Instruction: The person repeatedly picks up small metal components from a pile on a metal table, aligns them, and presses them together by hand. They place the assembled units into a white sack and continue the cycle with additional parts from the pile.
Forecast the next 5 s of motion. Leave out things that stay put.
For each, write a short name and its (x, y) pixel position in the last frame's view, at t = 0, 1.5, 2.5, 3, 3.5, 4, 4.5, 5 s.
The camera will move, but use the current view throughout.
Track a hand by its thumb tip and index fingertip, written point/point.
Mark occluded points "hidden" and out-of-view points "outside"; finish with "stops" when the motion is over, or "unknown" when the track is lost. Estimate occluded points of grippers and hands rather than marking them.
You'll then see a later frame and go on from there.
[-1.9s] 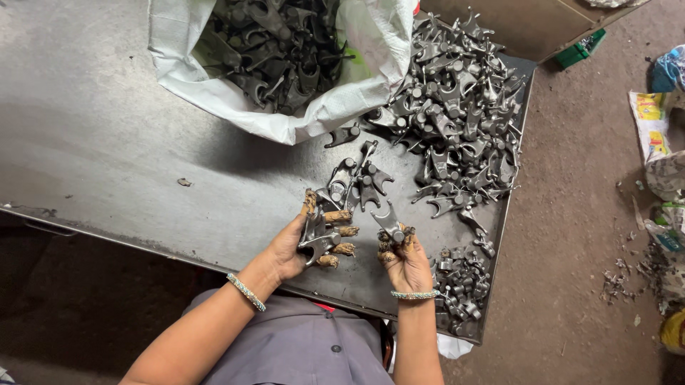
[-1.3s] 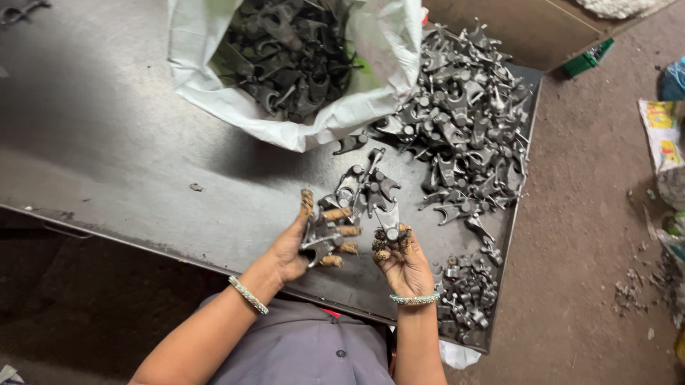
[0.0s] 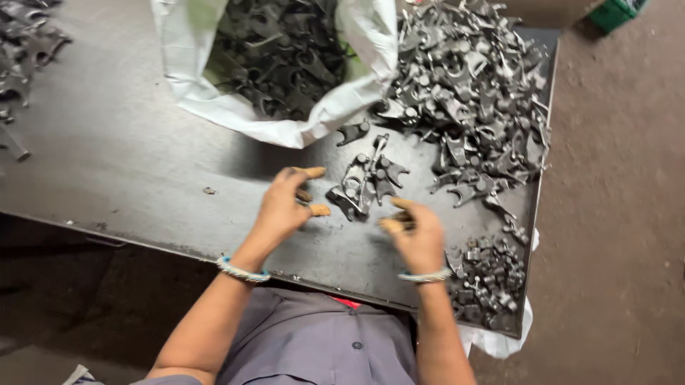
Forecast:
metal shift fork: (344, 201) (367, 216) (342, 239) (345, 243) (338, 227) (336, 233) (334, 240) (340, 247)
metal shift fork: (382, 186) (382, 186) (410, 228) (393, 225) (451, 242) hidden hidden hidden
metal shift fork: hidden hidden (367, 208) (367, 208) (367, 208) (366, 214) (365, 220) (378, 227)
left hand: (330, 211)/(323, 169) (343, 207)/(358, 207) (364, 224)/(364, 216) (359, 213)/(368, 212) (365, 230)/(361, 211) (378, 214)/(376, 204) (351, 208)/(353, 211) (358, 216)/(366, 210)
right hand: (385, 224)/(396, 201) (388, 229)/(388, 223) (426, 215)/(417, 200) (407, 210)/(400, 195) (452, 235)/(459, 218) (617, 324)/(639, 317) (406, 236)/(402, 221) (391, 242)/(407, 221)

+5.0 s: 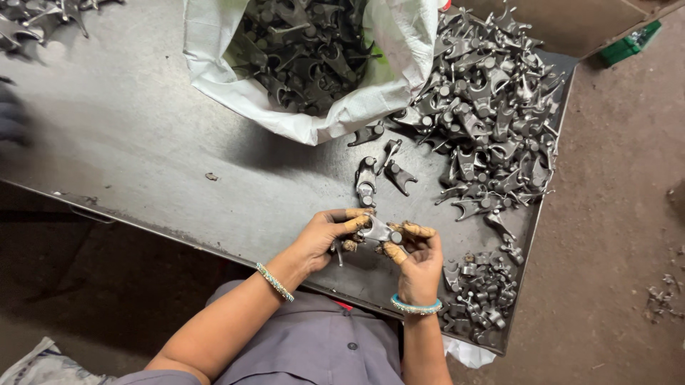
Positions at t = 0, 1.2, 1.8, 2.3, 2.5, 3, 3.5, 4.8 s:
metal shift fork: (399, 176) (404, 203) hidden hidden hidden hidden hidden hidden
metal shift fork: (366, 173) (366, 173) (388, 179) (387, 232) (381, 250) (393, 251) (417, 248) hidden
bunch of metal shift forks: hidden (351, 219) (324, 221) (347, 241) (349, 245) (328, 235) (338, 250) hidden
left hand: (360, 219)/(368, 214) (380, 203)/(383, 176) (325, 180)/(350, 195) (352, 201)/(378, 214) (349, 202)/(375, 219) (328, 200)/(349, 213) (347, 216)/(368, 226) (341, 140)/(304, 90)
right hand: (390, 248)/(408, 229) (404, 212)/(419, 193) (374, 186)/(405, 171) (404, 232)/(413, 213) (396, 245)/(401, 221) (396, 261)/(417, 242) (427, 256)/(418, 249) (386, 227)/(391, 208)

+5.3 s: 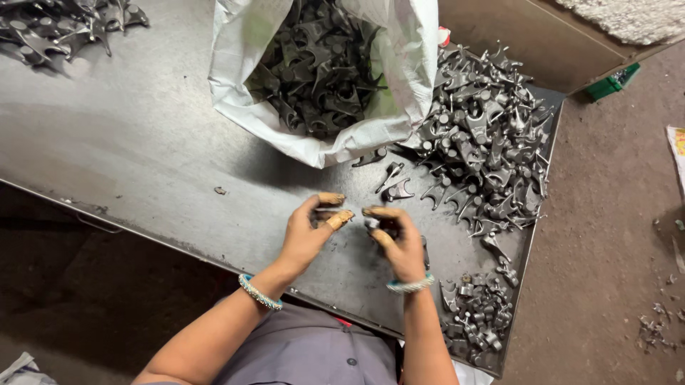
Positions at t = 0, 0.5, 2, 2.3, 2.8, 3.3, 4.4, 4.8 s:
metal shift fork: (372, 224) (395, 253) hidden hidden hidden hidden hidden hidden
bunch of metal shift forks: hidden hidden (349, 271) (346, 277) (337, 264) (343, 264) hidden hidden
metal shift fork: hidden hidden (417, 244) (417, 244) (420, 245) (414, 259) (400, 249) (420, 261)
metal shift fork: (370, 157) (370, 157) (370, 157) (370, 157) (370, 157) (370, 157) (370, 157) (371, 182)
left hand: (347, 218)/(342, 202) (369, 252)/(366, 247) (377, 264)/(369, 264) (370, 249)/(373, 260) (346, 226)/(357, 245) (351, 231)/(365, 238) (403, 202)/(401, 179) (401, 193)/(399, 174)
right hand: (374, 234)/(375, 213) (407, 265)/(408, 239) (396, 268)/(408, 244) (403, 266)/(403, 247) (408, 248)/(428, 236) (426, 266)/(423, 244) (394, 261)/(418, 250) (437, 271)/(429, 264)

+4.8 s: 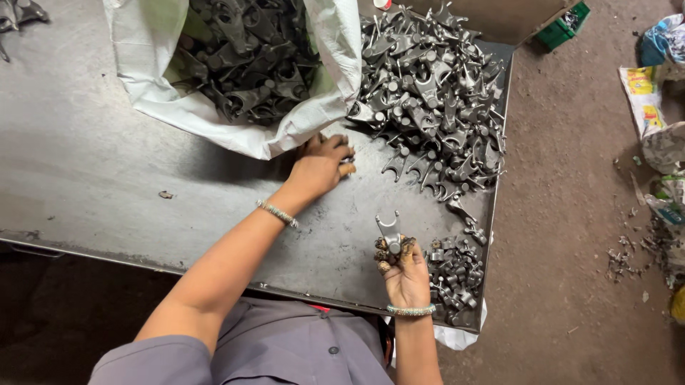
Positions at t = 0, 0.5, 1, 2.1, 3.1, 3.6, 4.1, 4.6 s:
metal shift fork: (327, 162) (332, 197) (333, 198) (351, 216) hidden hidden hidden hidden
bunch of metal shift forks: hidden hidden (293, 234) (288, 231) (279, 179) hidden hidden hidden
left hand: (361, 169)/(357, 151) (344, 230)/(345, 214) (294, 198)/(316, 205) (277, 198)/(307, 210) (262, 152)/(288, 149) (253, 44)/(262, 36) (312, 244)/(303, 220) (308, 254)/(309, 237)
right hand: (408, 242)/(399, 236) (400, 242)/(396, 239) (337, 241)/(343, 219) (351, 220)/(353, 207) (390, 108)/(418, 76) (372, 132)/(397, 104) (355, 137)/(371, 121) (345, 121)/(360, 104)

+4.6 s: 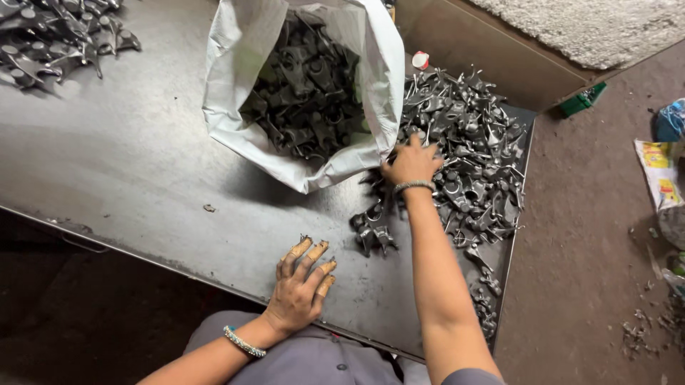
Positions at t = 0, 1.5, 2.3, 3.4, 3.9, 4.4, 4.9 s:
metal shift fork: hidden (379, 289) (405, 297) hidden hidden hidden hidden
metal shift fork: hidden hidden hidden (383, 284) (343, 275) hidden hidden
metal shift fork: hidden hidden hidden hidden (369, 266) (398, 282) hidden
bunch of metal shift forks: hidden hidden hidden (333, 283) (320, 274) (326, 276) (337, 290)
left hand: (328, 282)/(331, 265) (350, 287)/(354, 247) (363, 286)/(366, 262) (343, 264)/(360, 269) (325, 249)/(354, 263) (332, 255)/(353, 252) (337, 263)/(358, 270)
right hand: (376, 161)/(391, 147) (382, 307)/(395, 284) (429, 298)/(420, 296) (410, 287)/(401, 276) (371, 282)/(384, 263) (419, 286)/(402, 274) (381, 266)/(394, 251)

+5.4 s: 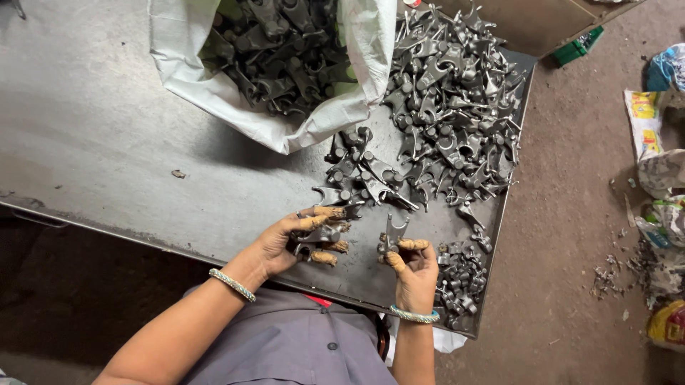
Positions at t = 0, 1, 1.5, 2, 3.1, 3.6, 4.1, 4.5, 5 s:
metal shift fork: hidden (409, 221) (379, 242) hidden hidden hidden hidden hidden hidden
bunch of metal shift forks: hidden hidden hidden (307, 228) (306, 227) (320, 236) (332, 248) (315, 231) (309, 223)
metal shift fork: hidden hidden hidden hidden (370, 220) (383, 230) (378, 236) hidden hidden
metal shift fork: hidden hidden hidden (347, 213) (347, 213) (347, 213) (353, 222) (358, 228) (383, 238)
left hand: (316, 219)/(336, 214) (341, 119)/(294, 41) (340, 229)/(346, 221) (305, 203)/(318, 207) (321, 214)/(322, 193) (336, 230)/(338, 215) (346, 235)/(352, 225) (315, 210)/(328, 213) (321, 209)/(325, 212)
right hand: (393, 252)/(406, 242) (404, 233)/(423, 217) (399, 242)/(382, 237) (388, 227)/(401, 212) (379, 235)/(397, 215) (385, 237)/(391, 232) (397, 245)/(393, 241) (362, 243)/(359, 222) (393, 246)/(398, 222)

